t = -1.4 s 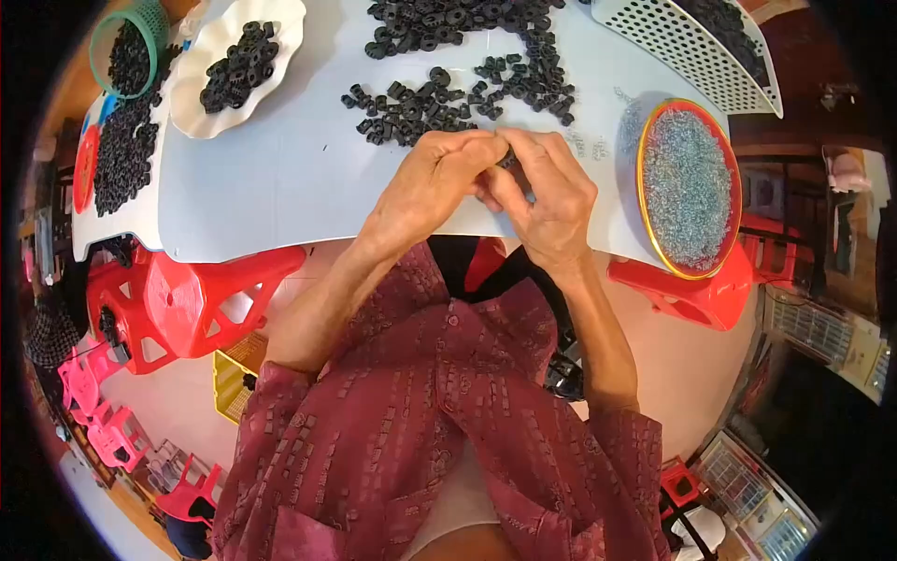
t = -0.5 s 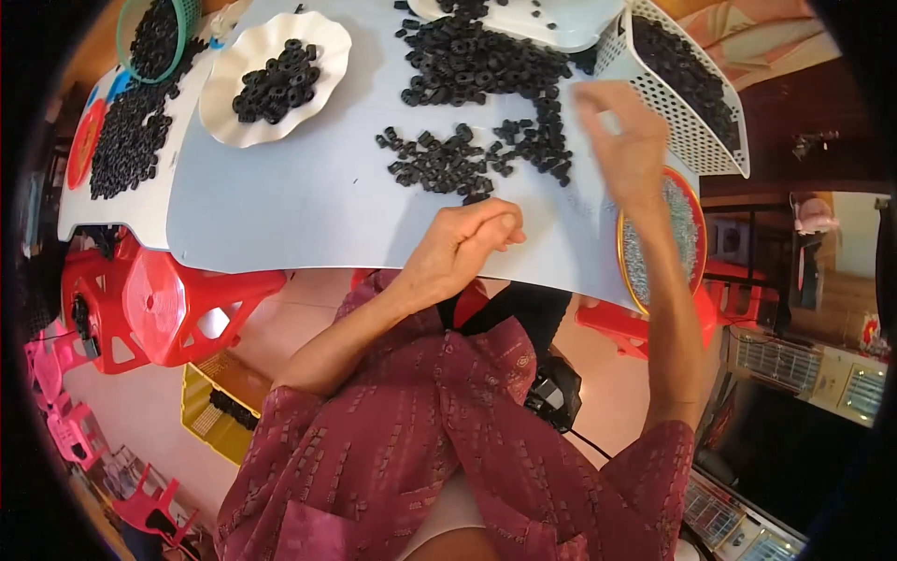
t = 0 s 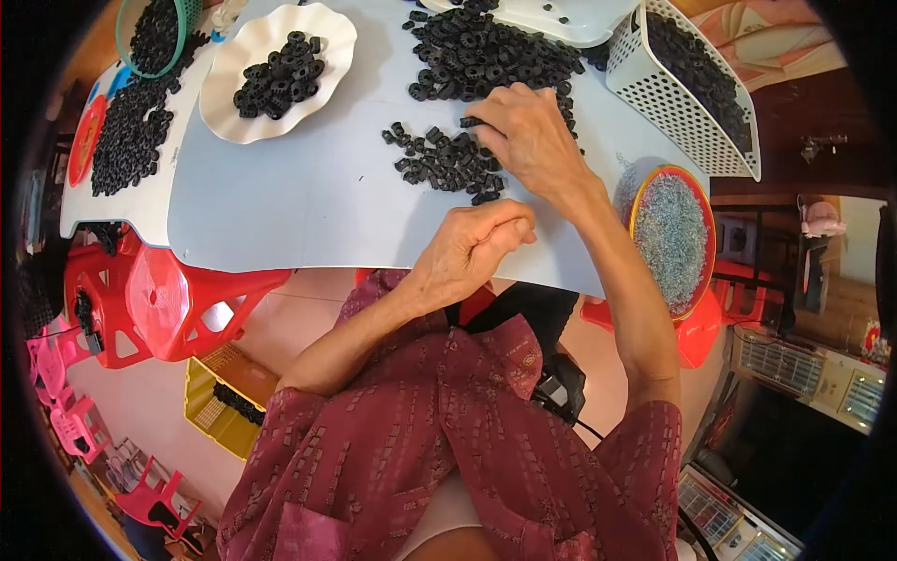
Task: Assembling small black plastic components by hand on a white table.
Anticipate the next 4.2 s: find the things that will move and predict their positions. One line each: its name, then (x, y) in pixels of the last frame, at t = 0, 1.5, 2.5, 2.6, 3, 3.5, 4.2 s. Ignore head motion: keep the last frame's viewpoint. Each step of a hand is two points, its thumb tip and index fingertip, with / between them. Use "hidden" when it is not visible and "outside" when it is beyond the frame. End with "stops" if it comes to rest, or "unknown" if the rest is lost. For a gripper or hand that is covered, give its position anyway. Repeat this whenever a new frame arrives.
black plastic ring: (471, 122) (535, 197) (529, 190) (530, 194) (507, 203) stops
left hand: (519, 224)/(526, 230) (529, 208)/(530, 195) (521, 196)/(533, 188) (521, 200)/(531, 194) (500, 212)/(507, 203) stops
right hand: (487, 134)/(475, 115) (599, 165)/(597, 156) (541, 189)/(537, 186) (544, 186)/(538, 185) (517, 147)/(510, 134) (537, 155)/(537, 151) (512, 155)/(512, 140)

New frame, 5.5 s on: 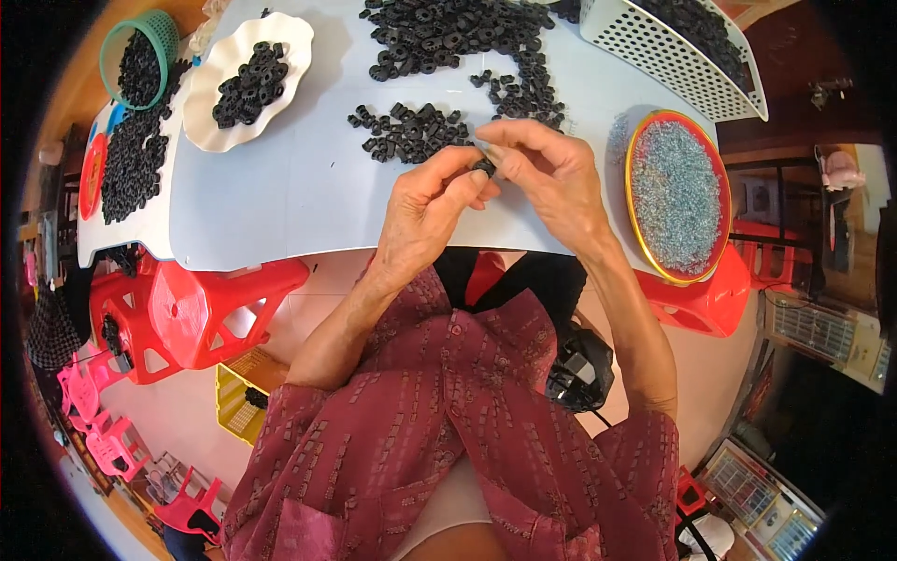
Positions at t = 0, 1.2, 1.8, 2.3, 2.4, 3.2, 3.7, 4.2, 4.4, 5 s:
black plastic ring: (484, 167) (499, 166) (497, 171) (521, 157) (528, 160) (509, 152) (513, 162) (512, 169) (507, 167) (495, 168)
left hand: (477, 174)/(486, 162) (487, 170)/(496, 167) (486, 170)/(499, 176) (513, 168)/(525, 176) (517, 168)/(530, 178) (500, 158)/(509, 163) (499, 161)/(515, 175) (496, 161)/(515, 184) (489, 161)/(509, 186) (476, 146)/(503, 169)
right hand: (498, 150)/(485, 141) (515, 166)/(509, 152) (512, 175)/(509, 161) (538, 163)/(530, 149) (540, 163)/(531, 153) (524, 155)/(514, 144) (500, 179)/(508, 139) (498, 186)/(507, 151) (495, 185)/(509, 143) (483, 182)/(498, 151)

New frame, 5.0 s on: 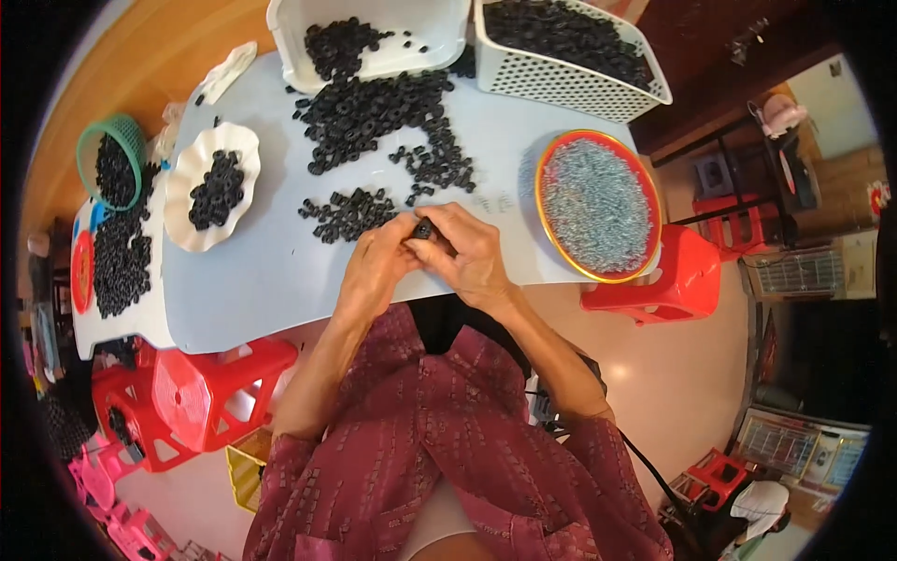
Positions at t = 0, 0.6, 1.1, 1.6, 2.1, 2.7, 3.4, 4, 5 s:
black plastic ring: (422, 229) (553, 19) hidden hidden hidden hidden hidden hidden hidden
left hand: (402, 214)/(430, 228) (413, 230)/(436, 251) (418, 238)/(437, 258) (420, 242)/(437, 258) (419, 244)/(435, 257) (422, 246)/(438, 254) (429, 247)/(442, 251) stops
right hand: (413, 244)/(420, 214) (547, 20)/(558, 14) (521, 37)/(523, 43) (530, 25)/(532, 30) (531, 14)/(532, 15) (547, 25)/(547, 27) (564, 27)/(559, 22) (463, 92)/(477, 70) (447, 139)/(441, 133)

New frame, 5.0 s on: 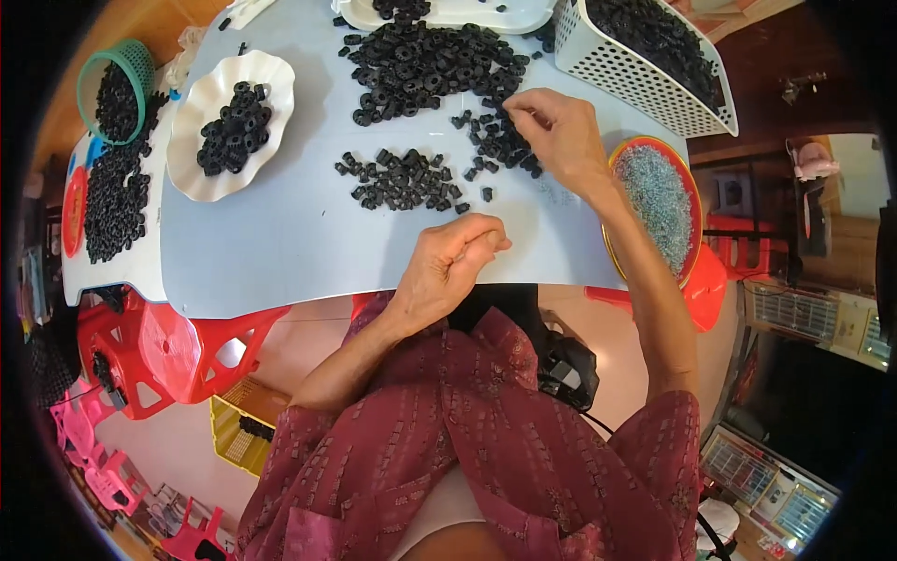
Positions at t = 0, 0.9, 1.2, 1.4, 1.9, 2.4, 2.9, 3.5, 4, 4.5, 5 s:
black plastic ring: hidden hidden (432, 134) (432, 134) (444, 128) (477, 206) (487, 216) (493, 221) (495, 218) (492, 222) (484, 224)
left hand: (490, 237)/(499, 241) (490, 238)/(501, 242) (488, 241)/(500, 244) (488, 241)/(501, 242) (480, 228)/(495, 235) (468, 215)/(488, 216) (482, 226)/(502, 228) (485, 230)/(497, 247) (490, 230)/(499, 244) (490, 229)/(504, 243) (481, 232)/(496, 229)
right hand: (519, 113)/(512, 105) (457, 97)/(449, 82) (470, 108)/(457, 98) (468, 107)/(456, 97) (459, 150)/(448, 125) (495, 225)/(488, 197) (504, 237)/(505, 211) (548, 144)/(544, 132) (511, 195)/(503, 180) (501, 223)/(497, 219) (496, 178)/(485, 163)

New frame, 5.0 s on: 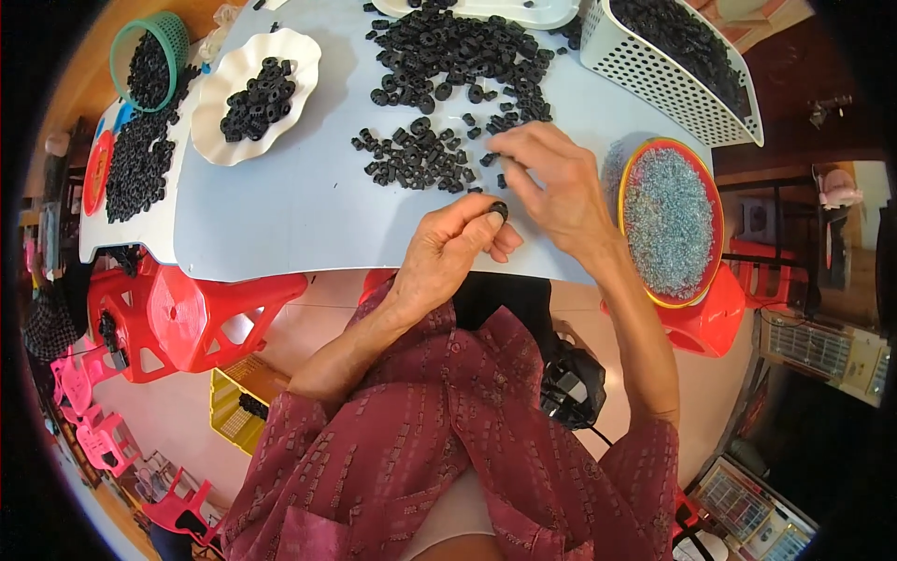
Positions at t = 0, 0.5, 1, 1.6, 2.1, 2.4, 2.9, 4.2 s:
small black plastic insert: (488, 158) (503, 150) (511, 197) (512, 198) (513, 204) (514, 207) hidden hidden
left hand: (493, 218)/(509, 218) (492, 212)/(512, 218) (500, 216)/(512, 216) (498, 214)/(515, 211) (497, 215)/(516, 222) (502, 215)/(507, 221) (503, 216)/(511, 234) (501, 198)/(512, 220)
right hand: (512, 165)/(502, 148) (513, 165)/(499, 147) (522, 199)/(518, 187) (527, 205)/(517, 191) (522, 214)/(518, 199) (524, 215)/(520, 200) (526, 214)/(522, 199) (505, 225)/(518, 186)

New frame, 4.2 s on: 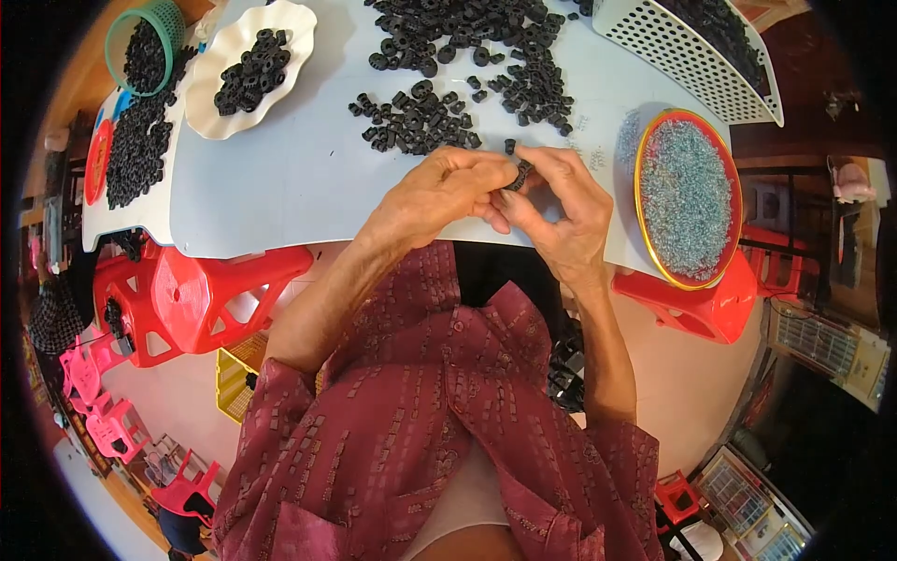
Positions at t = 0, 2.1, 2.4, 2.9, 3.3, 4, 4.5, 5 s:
black plastic ring: (481, 56) (481, 54) (483, 68) (506, 149) (511, 165) (491, 153) (496, 154) (505, 157)
small black plastic insert: hidden hidden hidden hidden hidden (482, 79) (505, 144) (511, 145)
left hand: (507, 164)/(520, 188) (497, 160)/(521, 191) (490, 159)/(515, 172) (484, 140)/(511, 148) (497, 170)/(517, 165) (479, 159)/(504, 151) (482, 158)/(503, 149) (492, 164)/(508, 157)
right hand: (512, 193)/(525, 152) (497, 70)/(488, 52) (493, 76)/(486, 68) (512, 161)/(507, 138) (527, 158)/(520, 142) (488, 84)/(478, 71) (516, 151)/(516, 136) (531, 154)/(525, 146)

